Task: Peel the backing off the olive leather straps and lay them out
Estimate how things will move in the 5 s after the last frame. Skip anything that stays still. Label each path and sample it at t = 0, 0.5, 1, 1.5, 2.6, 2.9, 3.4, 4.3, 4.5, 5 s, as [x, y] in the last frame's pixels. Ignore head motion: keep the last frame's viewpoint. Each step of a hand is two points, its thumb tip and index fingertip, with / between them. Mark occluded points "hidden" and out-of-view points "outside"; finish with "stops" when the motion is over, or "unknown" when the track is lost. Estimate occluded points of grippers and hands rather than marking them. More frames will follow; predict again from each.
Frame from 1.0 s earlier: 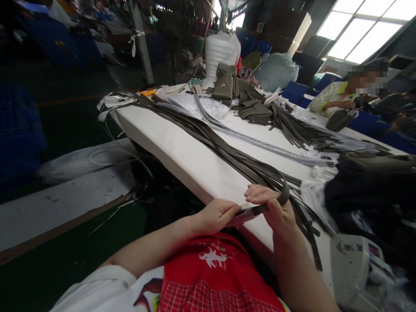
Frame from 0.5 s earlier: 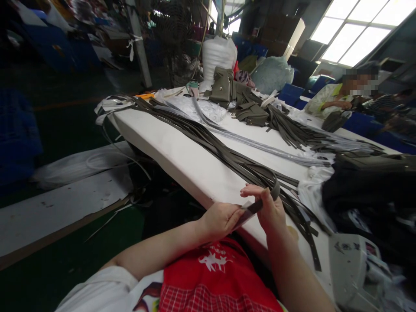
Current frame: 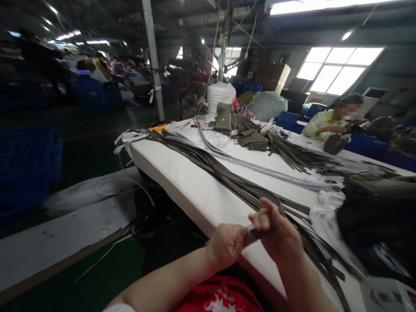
olive leather strap in clear film: [257, 232] [260, 221] [259, 214] [261, 220] [259, 222] [262, 211] [283, 208] [325, 180] [319, 191] [330, 178]
left hand: [243, 232]/[241, 247] [243, 221]/[246, 240] [243, 216]/[246, 234] [243, 220]/[245, 240] [245, 222]/[246, 242] [247, 215]/[249, 232] [262, 210]/[263, 231] [293, 190]/[291, 217] [301, 190]/[296, 216] [307, 180]/[301, 206]
right hand: [276, 212]/[265, 203] [272, 200]/[256, 202] [265, 196]/[251, 196] [279, 190]/[269, 189] [269, 197]/[257, 200] [254, 205]/[240, 208] [310, 168]/[295, 177] [303, 177]/[269, 183] [342, 159]/[296, 164] outside/[406, 99]

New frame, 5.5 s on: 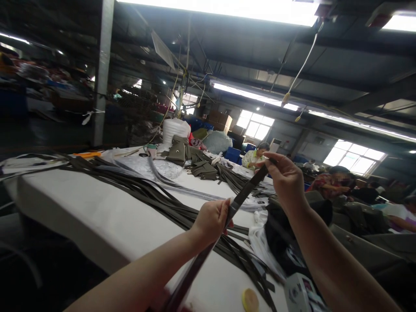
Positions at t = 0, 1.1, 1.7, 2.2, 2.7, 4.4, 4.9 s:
olive leather strap in clear film: [237, 203] [234, 203] [232, 207] [229, 214] [235, 202] [241, 190] [199, 238]
left hand: [231, 199]/[231, 222] [231, 192]/[235, 198] [237, 196]/[236, 206] [233, 196]/[232, 199] [236, 189]/[236, 194] unknown
right hand: [265, 161]/[264, 155] [235, 196]/[240, 201] [256, 173]/[261, 166] [248, 172]/[250, 167] [253, 163]/[251, 163] [220, 188]/[215, 202] unknown

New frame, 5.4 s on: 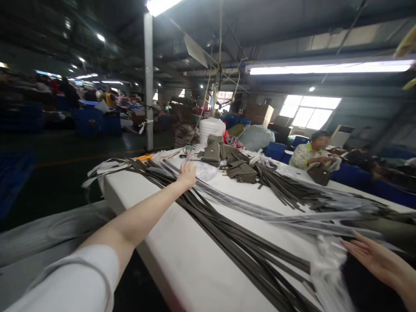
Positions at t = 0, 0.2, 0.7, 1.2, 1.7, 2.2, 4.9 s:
translucent white film strip: hidden hidden hidden hidden hidden outside [180, 299]
left hand: [195, 179]/[195, 169] [210, 233]/[210, 222] [214, 265]/[210, 242] [213, 266]/[209, 248] [212, 264]/[209, 250] [212, 264]/[209, 249] [194, 280]/[200, 289]

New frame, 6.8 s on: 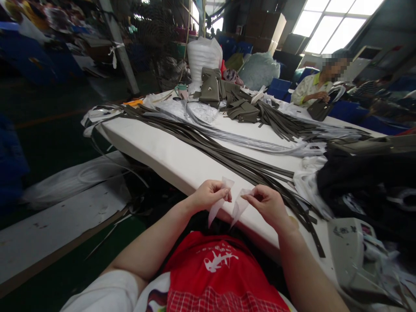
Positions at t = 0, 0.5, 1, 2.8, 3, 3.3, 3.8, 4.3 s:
translucent white film strip: [229, 201] [244, 207] [235, 207] [226, 199] [226, 200] [221, 204] [221, 207] [227, 210]
olive leather strap with holes: hidden hidden hidden hidden hidden [298, 171] [282, 176] [278, 179]
left hand: [233, 191]/[228, 202] [248, 213]/[250, 219] [243, 210]/[245, 211] [231, 202]/[231, 209] [231, 204]/[231, 210] [225, 205]/[226, 212] [226, 213]/[228, 222] [232, 214]/[234, 223]
right hand: [243, 195]/[251, 201] [244, 199]/[254, 202] [243, 205]/[242, 210] unknown

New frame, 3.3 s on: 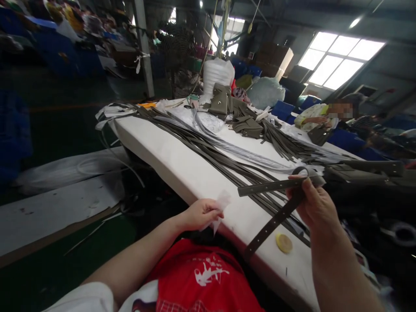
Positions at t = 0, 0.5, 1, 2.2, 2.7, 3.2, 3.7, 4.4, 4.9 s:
translucent white film strip: [220, 211] [220, 214] [226, 217] [214, 223] [211, 226] [210, 224] [211, 224] [216, 228] [228, 211]
olive leather strap with holes: [296, 188] [281, 191] [277, 194] [303, 222] [296, 204] [293, 201] [286, 202] [270, 206] [247, 204]
left hand: [224, 213]/[223, 220] [225, 220]/[225, 229] [230, 221]/[230, 231] [227, 216]/[228, 222] [228, 221]/[229, 226] [226, 219]/[227, 224] [229, 222]/[224, 229] [235, 215]/[232, 230] [233, 207]/[230, 220]
right hand: [302, 179]/[290, 180] [286, 185]/[277, 186] [277, 191]/[266, 192] [385, 203]/[334, 214] [397, 199]/[338, 203] [387, 197]/[333, 200] [369, 191]/[323, 200] [316, 184]/[288, 196] [250, 198]/[245, 214]

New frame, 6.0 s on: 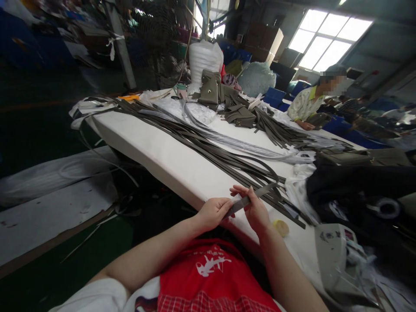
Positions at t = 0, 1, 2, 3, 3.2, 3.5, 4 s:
translucent white film strip: [228, 212] [218, 213] [224, 212] [228, 210] [226, 213] [236, 199] [236, 201]
olive leather strap with holes: [244, 202] [252, 198] [252, 201] [257, 196] [254, 197] [263, 188] [261, 178]
left hand: [235, 200]/[235, 215] [226, 202]/[217, 215] [227, 204]/[217, 217] [229, 202]/[223, 219] [233, 200]/[230, 217] [238, 195]/[234, 211] [241, 186]/[240, 203]
right hand: [248, 189]/[235, 192] [276, 174]/[271, 186] [274, 179]/[266, 182] [288, 169]/[282, 179] [268, 176]/[265, 187] [256, 180]/[248, 188] [254, 173]/[245, 185]

